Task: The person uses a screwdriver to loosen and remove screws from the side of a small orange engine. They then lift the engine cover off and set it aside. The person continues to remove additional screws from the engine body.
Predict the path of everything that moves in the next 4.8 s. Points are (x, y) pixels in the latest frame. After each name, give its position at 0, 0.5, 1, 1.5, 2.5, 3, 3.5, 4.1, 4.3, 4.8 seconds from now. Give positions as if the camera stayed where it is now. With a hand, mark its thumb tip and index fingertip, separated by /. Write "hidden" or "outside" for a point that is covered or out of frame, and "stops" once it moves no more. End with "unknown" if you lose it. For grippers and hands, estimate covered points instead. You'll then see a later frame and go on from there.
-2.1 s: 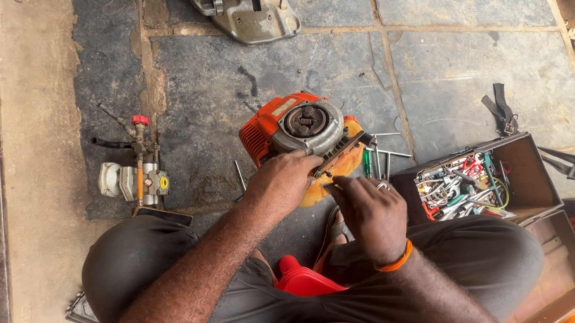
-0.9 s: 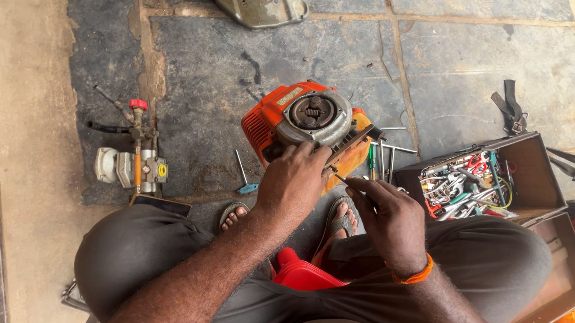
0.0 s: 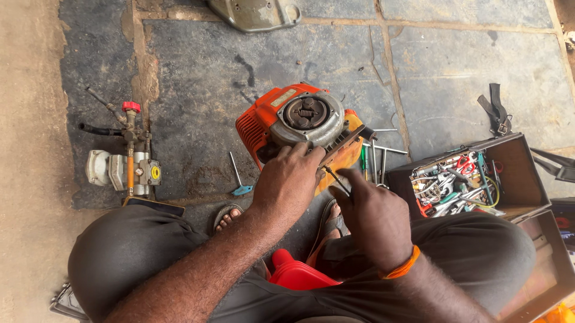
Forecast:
left hand: (316, 173)/(315, 153) (318, 175)/(315, 152) (315, 177)/(314, 157) (321, 177)/(316, 154) (317, 177)/(314, 152) (318, 177)/(313, 155) (318, 176)/(315, 150) (312, 176)/(314, 153) (315, 176)/(313, 155) (303, 181)/(311, 153)
right hand: (331, 189)/(344, 172) (352, 199)/(356, 186) (348, 194)/(352, 180) (361, 180)/(340, 177) (353, 206)/(374, 197) (362, 192)/(353, 196) (359, 190)/(366, 194) (353, 199)/(368, 201) (357, 188)/(347, 206) (348, 213)/(361, 197)

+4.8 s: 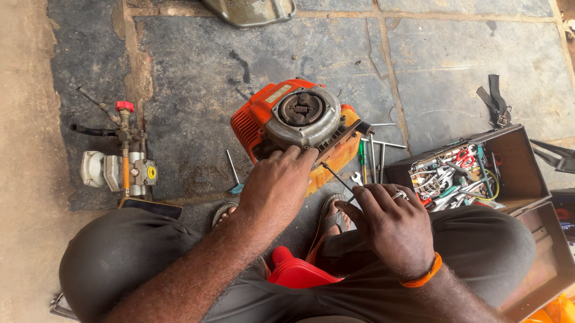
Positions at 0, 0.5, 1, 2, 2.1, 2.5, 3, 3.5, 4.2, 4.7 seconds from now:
left hand: (300, 179)/(307, 149) (314, 172)/(304, 161) (313, 169)/(304, 157) (316, 176)/(303, 159) (316, 170)/(302, 155) (321, 158)/(308, 145) (326, 176)/(336, 147) (318, 162)/(320, 154) (314, 162)/(322, 150) (315, 163)/(330, 143)
right hand: (345, 209)/(359, 193) (351, 197)/(365, 189) (350, 189)/(347, 203) (348, 196)/(369, 192) (349, 192)/(369, 197) (350, 185)/(335, 188) (348, 187)/(355, 193) (351, 197)/(370, 196) (341, 198)/(353, 191) (344, 202)/(363, 190)

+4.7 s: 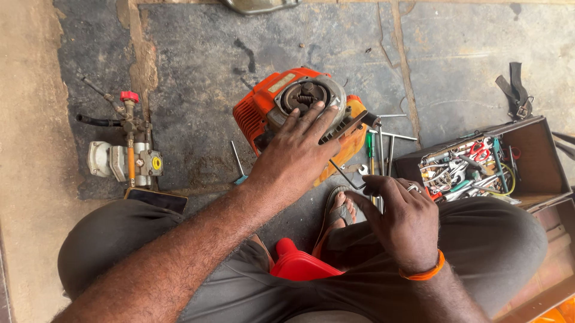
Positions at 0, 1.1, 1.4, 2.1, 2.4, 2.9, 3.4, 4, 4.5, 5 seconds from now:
left hand: (320, 156)/(335, 136) (321, 155)/(323, 133) (323, 158)/(314, 141) (312, 157)/(311, 146) stops
right hand: (349, 196)/(369, 184) (354, 187)/(366, 186) (372, 176)/(358, 178) (349, 204)/(375, 178) (368, 172)/(358, 192) (355, 187)/(368, 198) (349, 198)/(366, 184) (355, 188)/(376, 186) (346, 203)/(374, 178) (358, 184)/(364, 180)

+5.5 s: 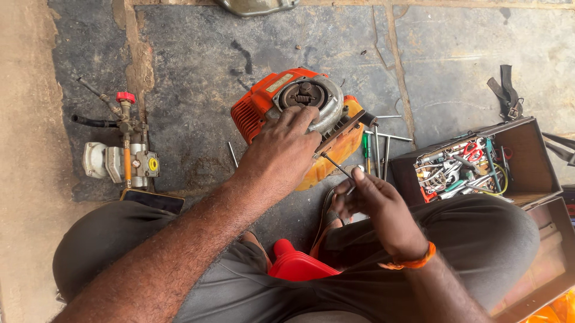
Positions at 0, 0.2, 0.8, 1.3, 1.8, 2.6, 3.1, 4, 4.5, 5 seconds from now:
right hand: (358, 174)/(339, 193) (342, 202)/(364, 178) (349, 192)/(372, 170) (355, 178)/(342, 191) (347, 194)/(363, 191) (350, 180)/(350, 193) (347, 198)/(357, 177) (350, 187)/(369, 184) (359, 171)/(344, 188) (350, 183)/(369, 191)

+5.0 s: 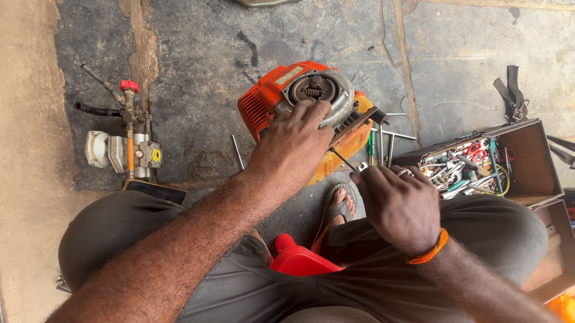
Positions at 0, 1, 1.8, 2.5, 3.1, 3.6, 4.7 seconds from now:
black L-shaped hex key: (346, 162) (346, 161) (345, 162) (341, 159) (389, 151) (378, 133) (378, 138)
left hand: (316, 146)/(317, 137) (316, 145)/(317, 136) (314, 145)/(316, 135) (312, 146)/(313, 135) (330, 150)/(318, 136) (338, 147)/(326, 125) (360, 130)/(368, 121)
right hand: (355, 180)/(374, 188) (354, 167)/(342, 186) (351, 190)/(376, 188) (351, 176)/(355, 167) (391, 155)/(399, 154) (390, 144)/(399, 146) (390, 151)/(403, 158)

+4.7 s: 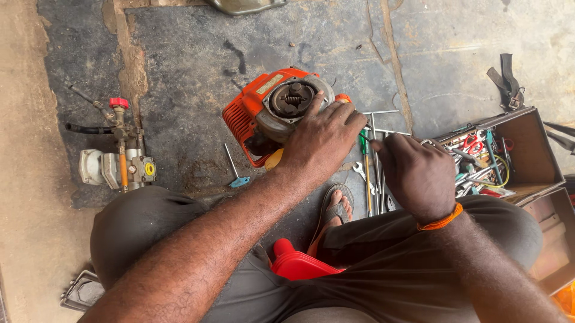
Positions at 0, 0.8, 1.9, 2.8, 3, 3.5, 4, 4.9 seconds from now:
black L-shaped hex key: (367, 139) (364, 141) (363, 141) (364, 142) (363, 143) (365, 142) (358, 138) (369, 151)
left hand: (348, 132)/(354, 123) (347, 127)/(357, 104) (344, 130)/(353, 109) (343, 132)/(354, 108) (345, 129)/(353, 109) (344, 130)/(353, 109) (343, 131)/(351, 104) (337, 140)/(327, 96)
right hand: (379, 152)/(393, 157) (380, 146)/(371, 161) (377, 156)/(392, 164) (379, 146)/(366, 168) (370, 163)/(377, 155) (366, 161)/(383, 156) (372, 144)/(370, 153) (370, 155)/(372, 144)

